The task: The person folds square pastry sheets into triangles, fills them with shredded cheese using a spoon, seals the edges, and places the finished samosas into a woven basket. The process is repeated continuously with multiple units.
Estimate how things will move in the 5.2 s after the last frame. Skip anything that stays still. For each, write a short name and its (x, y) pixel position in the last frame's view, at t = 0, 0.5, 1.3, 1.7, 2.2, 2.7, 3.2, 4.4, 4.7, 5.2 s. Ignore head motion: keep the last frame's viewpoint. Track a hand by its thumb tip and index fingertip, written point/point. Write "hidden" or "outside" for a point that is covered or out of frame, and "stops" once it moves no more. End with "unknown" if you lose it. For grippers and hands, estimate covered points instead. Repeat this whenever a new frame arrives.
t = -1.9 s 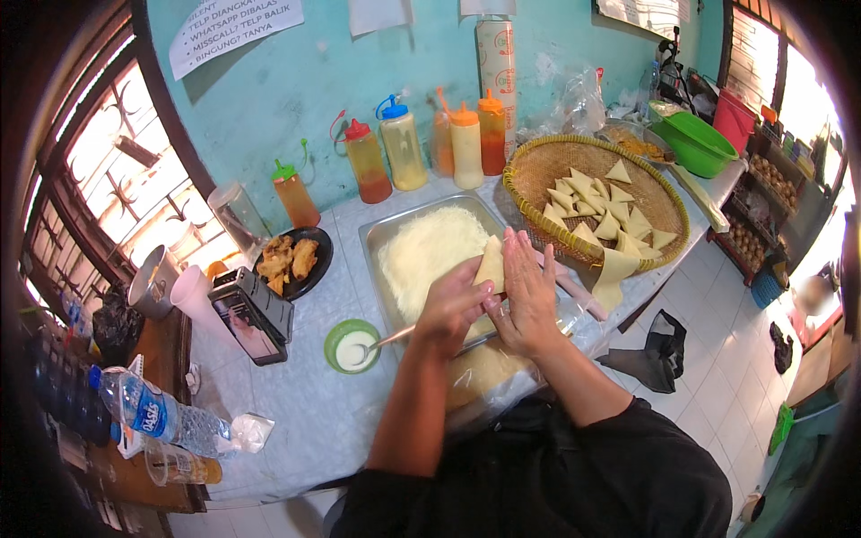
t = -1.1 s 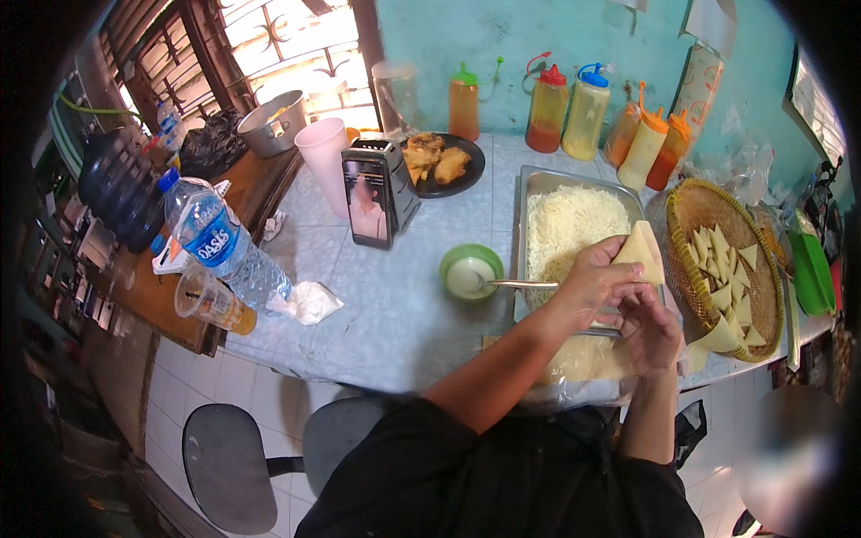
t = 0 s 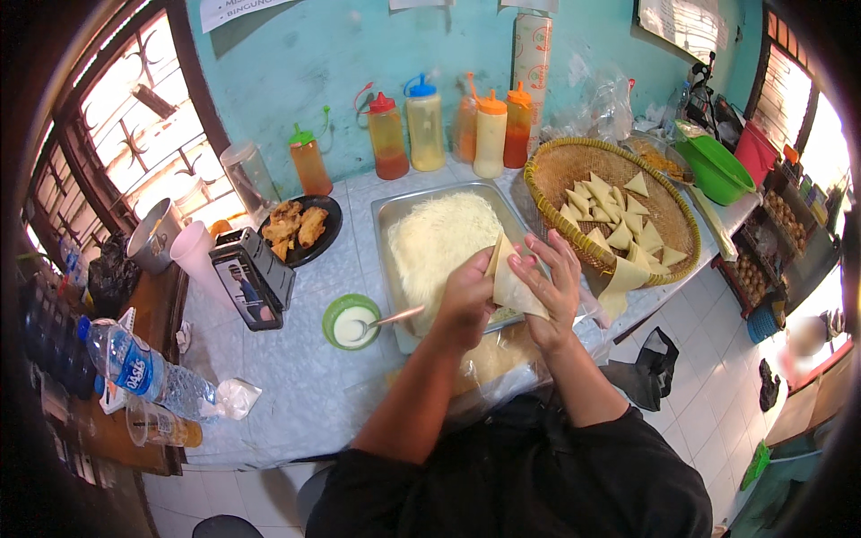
folded triangular samosa: (511, 278) (517, 289) (490, 320) (408, 318) (327, 301) (329, 308) (312, 308) (322, 315) (322, 314) (330, 323)
metal spoon: (385, 320) (385, 320) (385, 320) (380, 321) (374, 322) (381, 308) (372, 308) (391, 293) (387, 295) (374, 304)
left hand: (507, 268)/(518, 248) (490, 259)/(522, 254) (480, 337)/(479, 312) (401, 328)/(403, 314) (314, 301)/(318, 295) (313, 304)/(323, 298) (300, 304)/(309, 296) (312, 309)/(321, 295) (307, 309)/(318, 295) (317, 316)/(330, 302)
right hand: (512, 289)/(509, 260) (515, 314)/(521, 270) (499, 348)/(483, 312) (423, 346)/(420, 320) (412, 329)/(398, 309) (415, 306)/(394, 294) (428, 317)/(395, 305) (437, 308)/(422, 292) (428, 309)/(415, 294) (410, 313)/(395, 296)

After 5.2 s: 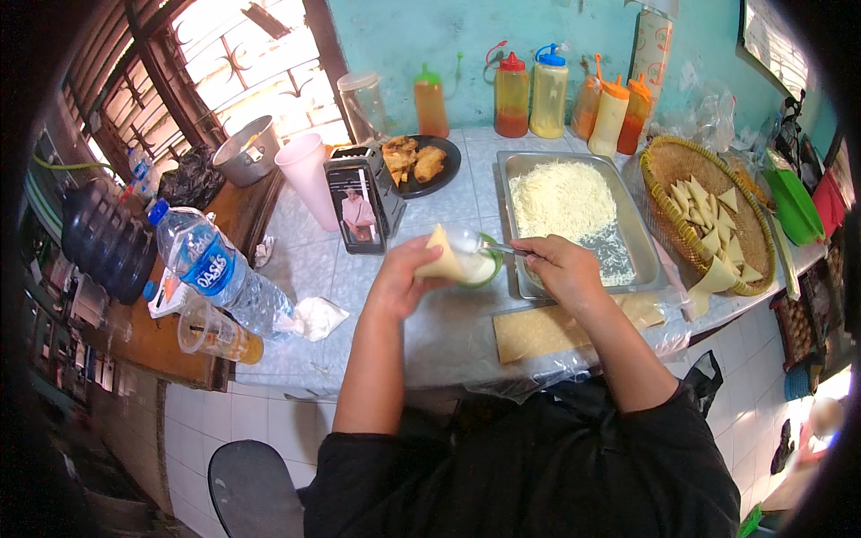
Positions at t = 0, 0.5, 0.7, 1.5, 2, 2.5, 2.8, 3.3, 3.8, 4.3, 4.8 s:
folded triangular samosa: (445, 257) (439, 242) (469, 251) (610, 318) (638, 332) (662, 315) hidden hidden hidden hidden hidden
metal spoon: (495, 246) (496, 262) (511, 256) stops
long pastry sheet: (712, 281) (712, 281) (712, 281) (712, 281) (712, 281) (712, 281) (712, 281) (708, 283) (730, 313) (716, 360) (717, 344)
left hand: (437, 246)/(446, 237) (427, 238)/(433, 224) (451, 254)/(455, 225) (612, 311)/(607, 280) (627, 346)/(626, 326) (611, 349)/(607, 313) (541, 312)/(536, 286) (572, 316)/(572, 297) (659, 333)/(661, 326) (705, 274)/(710, 272) (698, 261)/(705, 248)
right hand: (532, 261)/(519, 243) (524, 260)/(513, 237) (531, 302)/(524, 252) (614, 337)/(619, 283) (639, 354)/(622, 316) (672, 320)/(670, 268) (762, 216)/(768, 208) (711, 303)/(713, 292) (732, 309)/(723, 284) (704, 407)/(693, 377) (708, 400)/(705, 388)

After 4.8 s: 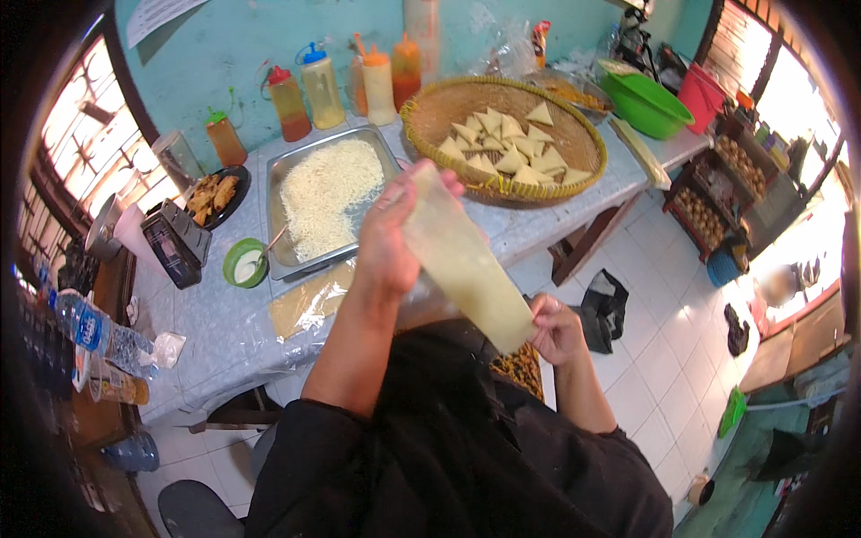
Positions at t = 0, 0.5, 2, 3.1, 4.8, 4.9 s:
long pastry sheet: (465, 258) (427, 268) (439, 297) (437, 303) (404, 287) (399, 287)
left hand: (411, 184)/(430, 167) (378, 205)/(397, 179) (406, 307)/(425, 284) (397, 291)/(435, 259) (430, 310)/(443, 281) (430, 309)/(442, 281)
right hand: (546, 321)/(533, 309) (485, 316)/(480, 305) (470, 286)/(444, 256) (473, 289)/(471, 265) (442, 273)/(400, 249) (438, 273)/(395, 251)

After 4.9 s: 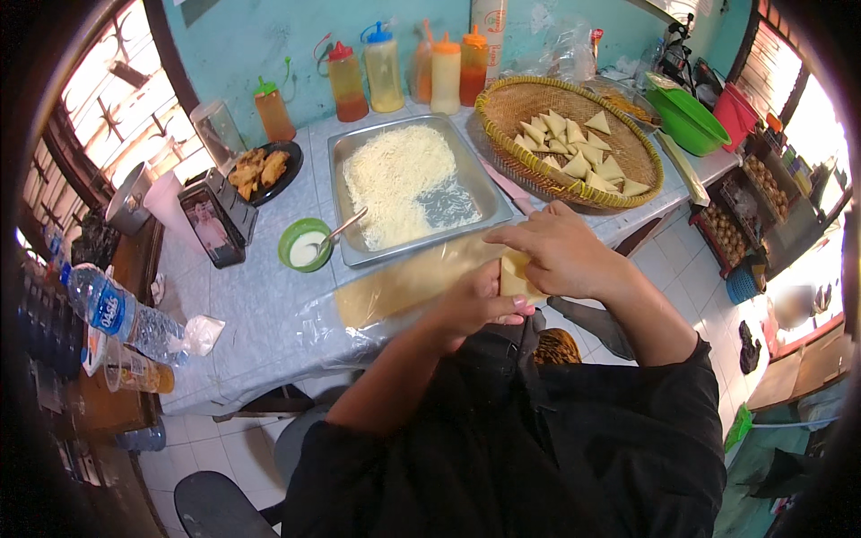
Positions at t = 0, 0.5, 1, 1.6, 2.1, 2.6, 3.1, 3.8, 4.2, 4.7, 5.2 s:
long pastry sheet: (517, 276) (468, 245) (374, 122) (430, 143) (427, 159) (421, 170) (426, 174) (414, 178) (433, 163) stops
left hand: (526, 299)/(531, 273) (469, 267)/(484, 240) (389, 152)/(396, 121) (444, 171)/(428, 137) (438, 183)/(414, 159) (431, 193)/(413, 164) (432, 201)/(419, 164) (435, 192)/(424, 163) (440, 174)/(428, 155) (440, 186)/(426, 155) (439, 190)/(422, 153)
right hand: (534, 264)/(493, 238) (473, 226)/(438, 205) (412, 212)/(399, 205) (460, 223)/(461, 221) (474, 227)/(468, 224) (472, 180)/(459, 180) (429, 151)/(404, 149) (419, 161)/(417, 156) (464, 213)/(455, 208) (465, 219)/(454, 216) (475, 182)/(465, 176)

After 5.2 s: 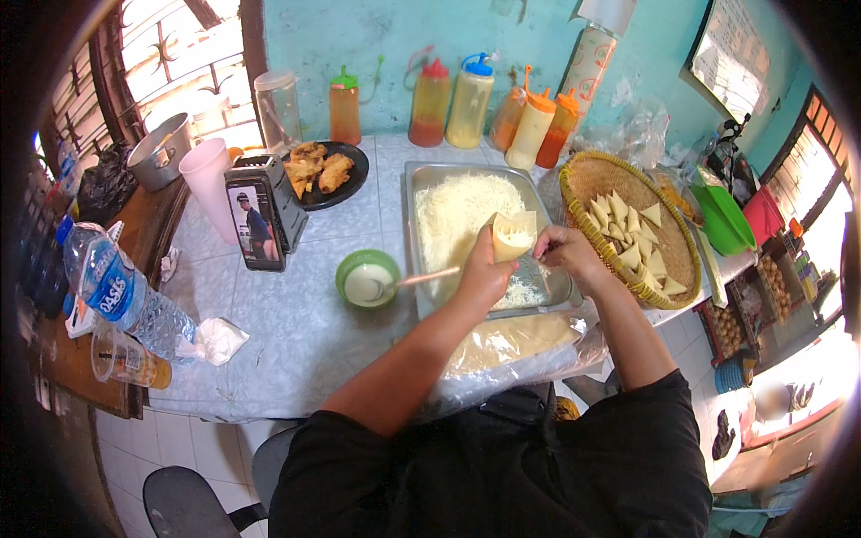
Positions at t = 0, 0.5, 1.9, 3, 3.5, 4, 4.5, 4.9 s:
left hand: (519, 264)/(509, 220) (518, 269)/(511, 230) (526, 251)/(522, 244) (525, 244)/(521, 232) (526, 265)/(519, 233) (530, 266)/(525, 244) (531, 250)/(532, 245) (531, 247)/(532, 239)
right hand: (548, 261)/(541, 253) (529, 223)/(517, 218) (511, 226)/(502, 224) (533, 294)/(525, 284) (553, 228)/(549, 216) (532, 242)/(525, 235) (526, 236)/(513, 220) (553, 225)/(545, 216)

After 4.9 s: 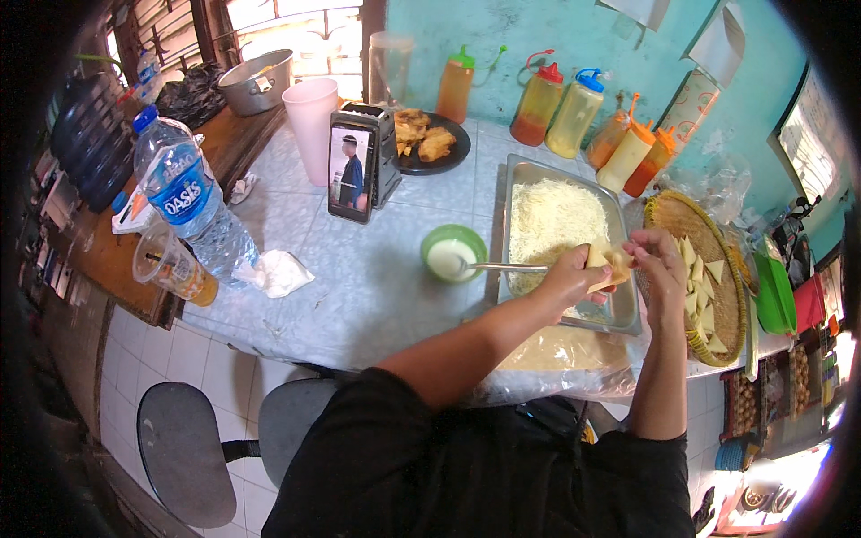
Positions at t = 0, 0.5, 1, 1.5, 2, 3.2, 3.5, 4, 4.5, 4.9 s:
long pastry sheet: (608, 264) (616, 245) (618, 255) (615, 259) (616, 271) (631, 270) (615, 261) (612, 282) (608, 272) (597, 253)
left hand: (612, 268)/(614, 261) (616, 256)/(617, 250) (614, 255)/(619, 245) (600, 241)/(611, 241) (580, 237)/(597, 248) (596, 226)/(610, 247) (606, 245)/(615, 267) (615, 277)/(620, 284) (605, 246)/(608, 262) (584, 219)/(599, 230)
right hand: (640, 253)/(634, 242) (639, 282)/(608, 247) (617, 261)/(609, 231) (608, 262)/(607, 232) (598, 279)/(602, 239) (609, 285)/(613, 246) (629, 263)/(603, 260) (608, 298)/(592, 268) (604, 293)/(601, 266) (598, 297)/(597, 260)

